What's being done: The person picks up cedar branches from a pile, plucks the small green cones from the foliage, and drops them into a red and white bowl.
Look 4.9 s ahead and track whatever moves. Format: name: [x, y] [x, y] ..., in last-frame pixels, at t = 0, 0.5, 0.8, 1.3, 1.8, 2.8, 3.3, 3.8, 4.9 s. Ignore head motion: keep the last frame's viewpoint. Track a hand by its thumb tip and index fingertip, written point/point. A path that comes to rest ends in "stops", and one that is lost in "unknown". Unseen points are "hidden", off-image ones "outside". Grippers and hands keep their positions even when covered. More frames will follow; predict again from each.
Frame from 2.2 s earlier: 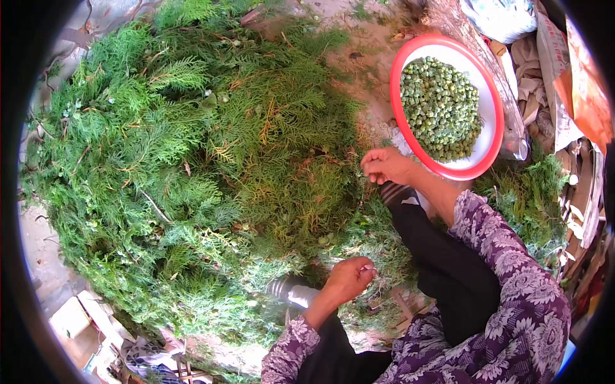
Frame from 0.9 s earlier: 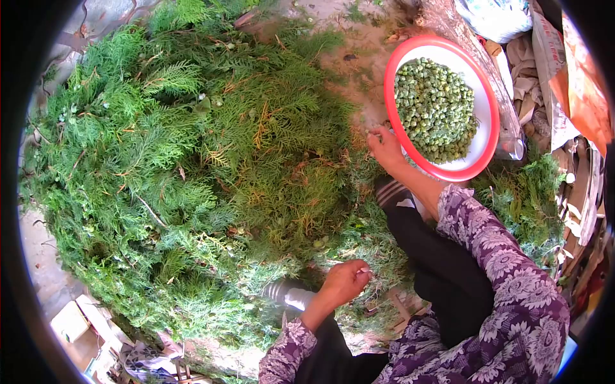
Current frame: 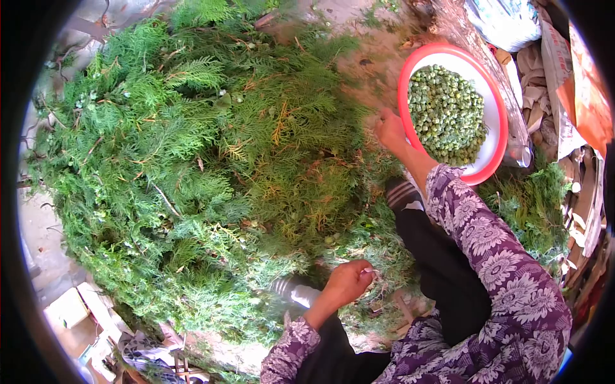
left hand: [371, 276]/[370, 271] outside unknown
right hand: [378, 121]/[380, 116] [469, 136]/[470, 118] [457, 165]/[446, 140] [329, 174]/[331, 156] [363, 179]/[367, 162] [323, 219]/[319, 184] [319, 244]/[309, 226] [343, 239]/[334, 218] [344, 271]/[336, 268]

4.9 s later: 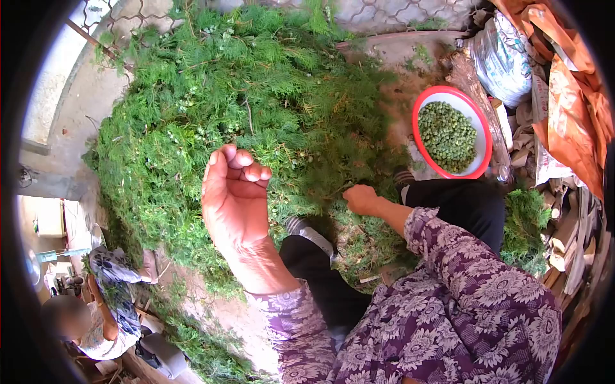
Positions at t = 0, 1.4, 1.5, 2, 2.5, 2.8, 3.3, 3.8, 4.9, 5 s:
small cedar sprig with green cones: hidden [283, 161] [292, 158] [364, 128] [389, 115] [412, 118] [430, 116] [426, 123] [413, 130] [419, 129]
left hand: [211, 156]/[228, 150] [188, 173]/[201, 166] [195, 168]/[210, 162] [366, 133]/[353, 126] [365, 108]/[369, 112] [388, 109]/[392, 112] [425, 112]/[422, 110] [426, 127]/[425, 126] [403, 118]/[401, 118] [408, 120]/[406, 119]
right hand: [355, 202]/[349, 200] [296, 161]/[298, 161] [305, 158]/[307, 158] [371, 150]/[377, 146] [427, 110]/[419, 106] [426, 127]/[424, 109] [441, 116]/[440, 118] [435, 118]/[437, 128] [428, 136]/[421, 127] [432, 130]/[425, 127]

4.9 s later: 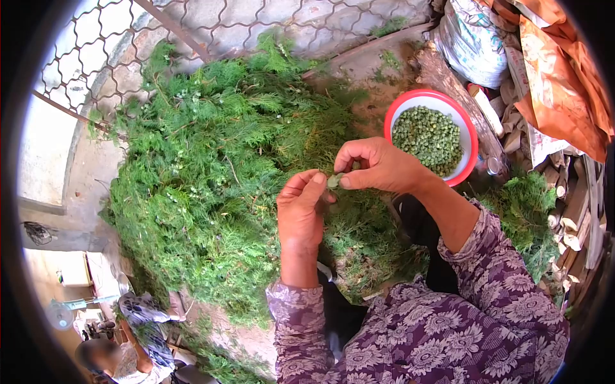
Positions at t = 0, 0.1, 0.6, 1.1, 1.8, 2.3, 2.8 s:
small cedar sprig with green cones: [331, 180] [335, 178] [344, 180] [334, 176] [335, 175] [320, 168] [309, 161]
left hand: [317, 173]/[319, 171] [321, 174]/[324, 170] [334, 182]/[335, 175] [322, 176]/[321, 171] [331, 177]/[333, 174] [302, 173]/[306, 170] [282, 168]/[287, 165]
right hand: [344, 184]/[341, 174] [346, 178]/[344, 173] [351, 164]/[351, 175] [364, 144]/[355, 148] [345, 176]/[347, 173] [393, 117]/[393, 114] [353, 179]/[343, 162]

